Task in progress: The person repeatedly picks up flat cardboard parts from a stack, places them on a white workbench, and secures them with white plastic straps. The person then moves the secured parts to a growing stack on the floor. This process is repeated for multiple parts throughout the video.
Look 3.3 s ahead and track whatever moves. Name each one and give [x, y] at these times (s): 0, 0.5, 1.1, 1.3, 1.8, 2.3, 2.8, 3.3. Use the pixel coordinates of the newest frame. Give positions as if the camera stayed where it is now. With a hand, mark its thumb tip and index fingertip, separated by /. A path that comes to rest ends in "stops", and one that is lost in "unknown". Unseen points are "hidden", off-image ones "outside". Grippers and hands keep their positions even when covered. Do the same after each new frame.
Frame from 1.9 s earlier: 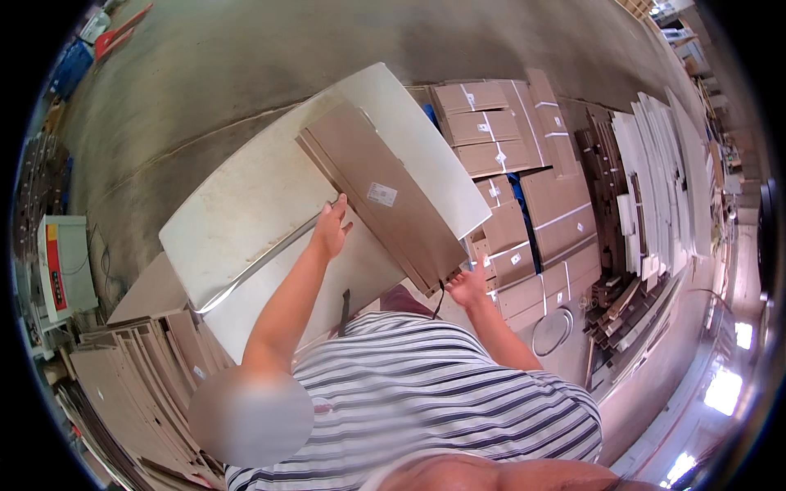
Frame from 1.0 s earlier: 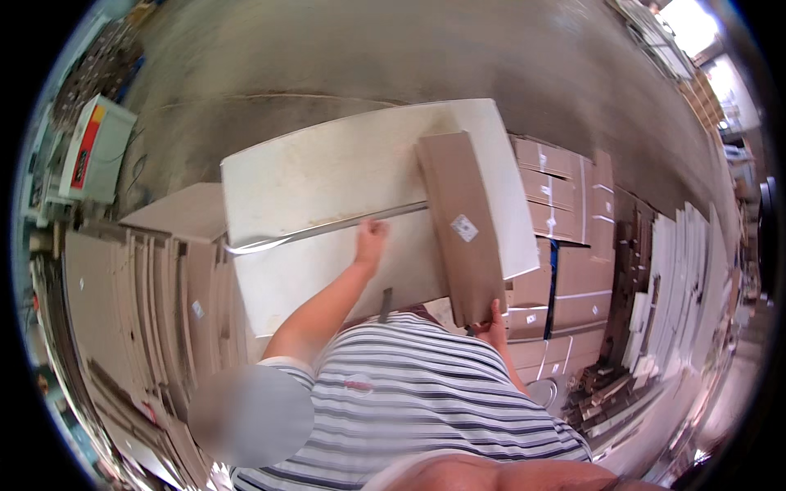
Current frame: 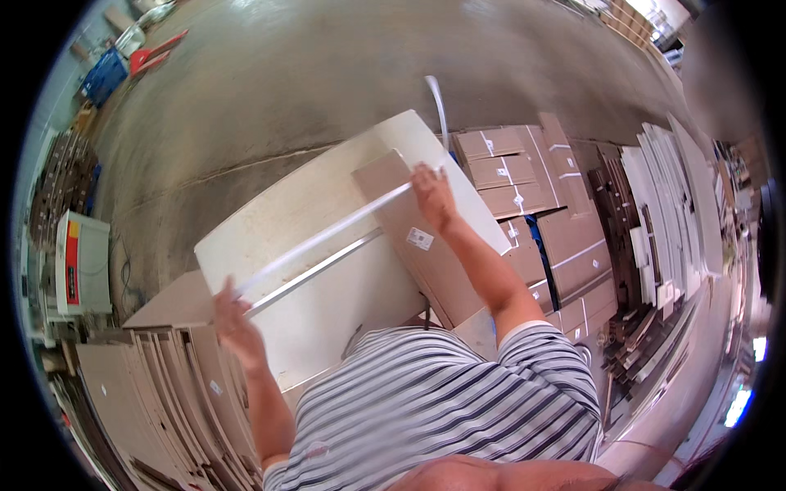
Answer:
white plastic strap: [332, 230] [344, 219] [341, 230] [341, 234] [336, 251] [378, 174] stops
left hand: [235, 302]/[230, 281] [207, 285]/[199, 262] [225, 287]/[225, 263] [230, 291]/[232, 266] [236, 293]/[237, 275] [329, 289]/[323, 267] [330, 320]/[328, 307] [283, 339]/[265, 323]
right hand: [419, 188]/[415, 180] [450, 184]/[446, 179] [433, 196]/[428, 188] [433, 195]/[430, 189] [422, 200]/[421, 194] [483, 252]/[494, 245] [488, 286]/[471, 284] [469, 293]/[463, 292]

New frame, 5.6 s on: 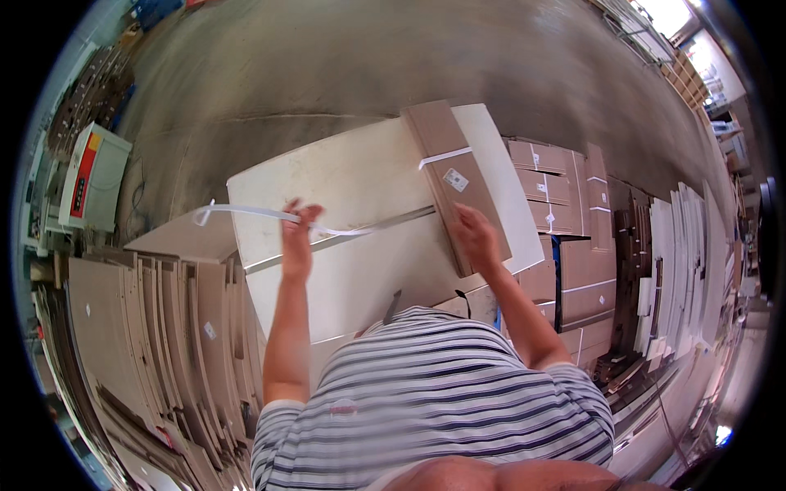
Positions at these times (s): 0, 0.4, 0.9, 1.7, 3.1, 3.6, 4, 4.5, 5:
white plastic strap: [280, 215] [435, 194] [513, 182] [503, 188] [516, 190] [516, 190] [516, 190] [522, 190] [496, 195]
left hand: [303, 210]/[305, 200] [343, 246]/[355, 253] [209, 225]/[186, 191] [226, 242]/[209, 199] [394, 244]/[388, 213] [410, 288]/[409, 271] [445, 270]/[445, 276] [447, 262]/[449, 272] [454, 255]/[452, 268]
right hand: [455, 226]/[458, 208] [437, 175]/[434, 163] [525, 182]/[524, 176] [493, 185]/[490, 178] [499, 248]/[504, 248] [490, 258]/[505, 251] [495, 256]/[502, 250] [488, 260]/[496, 259] [486, 255]/[494, 253]

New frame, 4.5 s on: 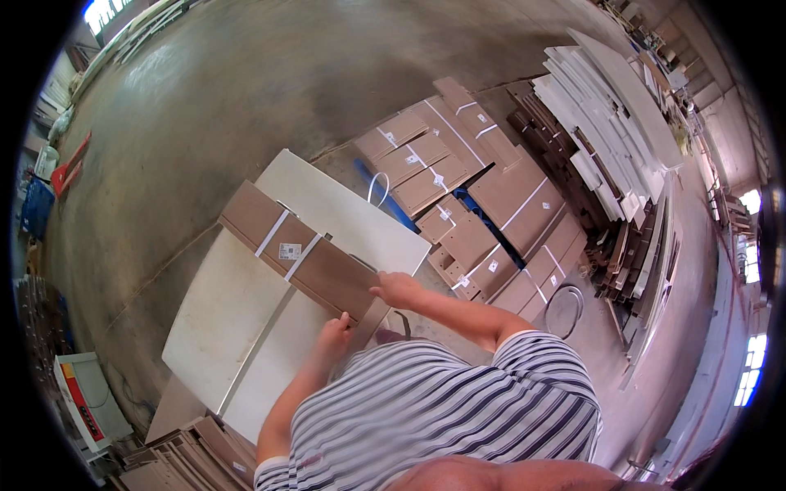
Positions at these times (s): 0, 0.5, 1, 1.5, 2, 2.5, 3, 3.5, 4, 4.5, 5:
bundle of narrow brown boards: [298, 253] [300, 252] [299, 248] [332, 222] [435, 141] [473, 122] [461, 127] [457, 131] [457, 131] hidden hidden
white plastic strap: [273, 232] [273, 231] [271, 228] [288, 211] [412, 111] [464, 106] [450, 109] [449, 116] [449, 116] hidden hidden
white plastic strap: [303, 257] [302, 263] [301, 263] [345, 201] [453, 112] [472, 110] [462, 120] [461, 129] [461, 129] hidden hidden
left hand: [344, 314]/[354, 318] [344, 305]/[354, 314] [340, 301]/[351, 307] [318, 248]/[333, 240] [432, 149]/[433, 151] [395, 250]/[384, 226] [388, 253]/[382, 232] [389, 252]/[382, 228] [412, 297]/[397, 274] [417, 449]/[393, 459] [387, 490]/outside
right hand: [373, 291]/[384, 281] [372, 285]/[384, 272] [371, 279]/[382, 276] [399, 224]/[405, 213] [493, 158]/[492, 159] [490, 131]/[497, 139] [488, 143]/[490, 149] [469, 263]/[471, 266] [481, 266]/[482, 266] [411, 361]/[405, 356] [342, 441]/[337, 435]

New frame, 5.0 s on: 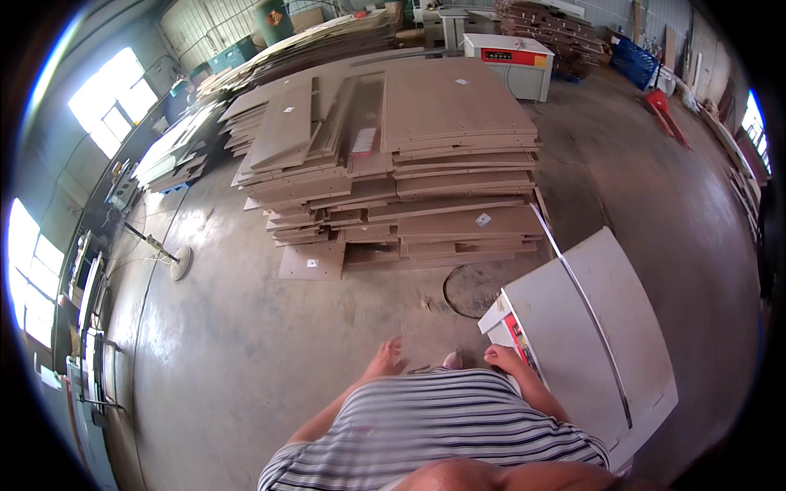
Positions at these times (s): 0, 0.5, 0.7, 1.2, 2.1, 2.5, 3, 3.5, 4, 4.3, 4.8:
long brown panel: [284, 123] [284, 123] [284, 123] [286, 127] [290, 145] [308, 157] [423, 131] [463, 126] [457, 118] stops
small brown panel with holes: hidden [286, 158] [286, 158] [286, 158] [286, 158] [286, 158] [286, 158] [286, 158] [277, 161] [258, 232] [299, 266]
left hand: [409, 362]/[400, 339] [332, 296]/[323, 289] [263, 231]/[261, 230] [257, 174]/[254, 181] [257, 211]/[262, 214] [271, 195]/[283, 200] [370, 152]/[377, 162] [322, 160]/[327, 170] [277, 195]/[278, 196] [266, 274]/[260, 273] [318, 292]/[309, 299]
right hand: [485, 357]/[487, 353] [457, 299]/[459, 297] [439, 285]/[442, 284] [389, 230]/[392, 230] [323, 165]/[335, 168] [353, 163]/[356, 178] [466, 162]/[463, 172] [502, 140]/[507, 141] [432, 140]/[433, 142] [416, 141]/[416, 143] [389, 154]/[390, 157]

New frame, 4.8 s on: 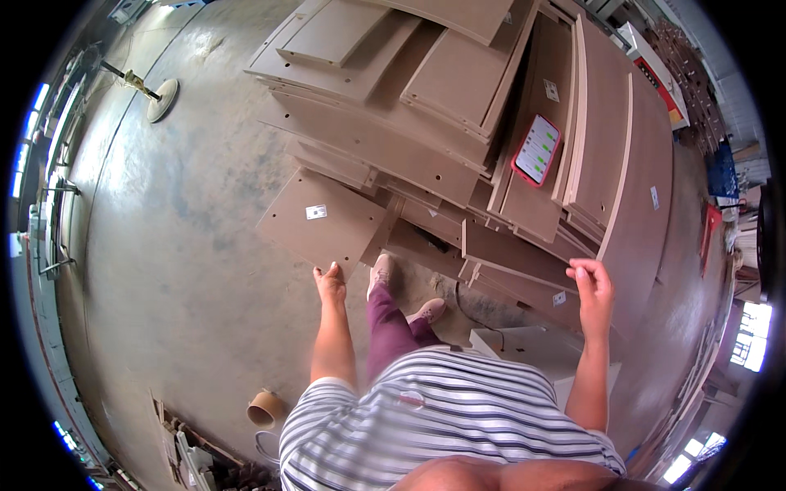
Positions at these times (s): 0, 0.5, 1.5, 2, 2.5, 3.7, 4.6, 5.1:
small brown panel with holes: [322, 223] [340, 216] stops
wide brown panel: [457, 15] [457, 15] outside [520, 62] [474, 158] [277, 306] [321, 249] hidden
stack of narrow grooved boards: [464, 74] [464, 74] [464, 74] [464, 74] [464, 74] [464, 74] [464, 74] [487, 32]
left hand: [336, 264]/[319, 260] [342, 246]/[333, 247] [414, 19]/[411, 21] [366, 173]/[367, 180] [293, 280]/[295, 289] [250, 330]/[248, 332] [309, 238]/[307, 243] [427, 99]/[418, 77]
right hand: [583, 269]/[576, 267] [560, 280]/[557, 280] [552, 327]/[546, 325] [501, 200]/[478, 186] [454, 242]/[439, 190] [439, 284]/[436, 287] [460, 270]/[454, 273] [472, 129]/[489, 124]

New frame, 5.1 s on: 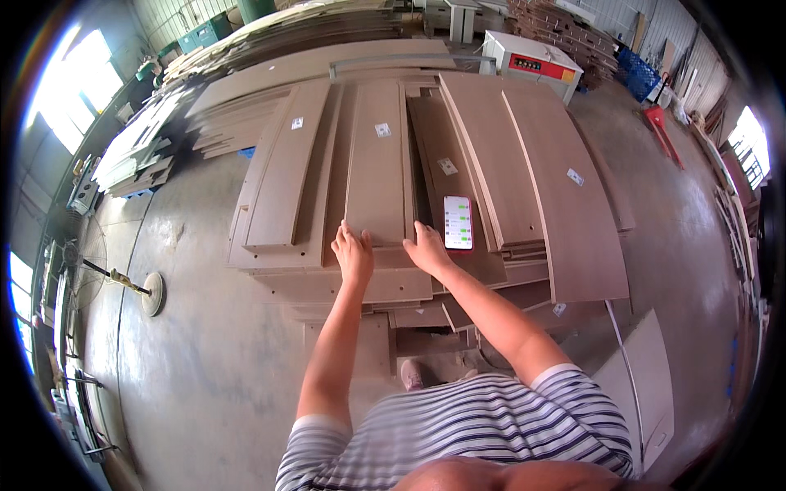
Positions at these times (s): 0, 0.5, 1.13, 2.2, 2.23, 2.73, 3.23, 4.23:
stack of narrow grooved boards: [378, 160] [382, 217] [488, 231] [625, 420] [624, 416] [643, 416] stops
stack of narrow brown boards: [286, 160] [286, 160] [286, 160] [286, 160] [286, 160] [288, 161] [318, 208] [552, 304]
left hand: [364, 238]/[350, 225] [363, 310]/[348, 304] [426, 338]/[413, 327] [523, 346]/[524, 343] [492, 328]/[492, 324] [276, 226]/[249, 230] [317, 293]/[294, 289] [499, 360]/[488, 330]
right hand: [405, 241]/[416, 228] [413, 311]/[425, 296] [493, 320]/[495, 305] [623, 439]/[619, 436] [626, 437]/[622, 434] [619, 376]/[617, 376] [580, 360]/[577, 360] [557, 348]/[551, 354]

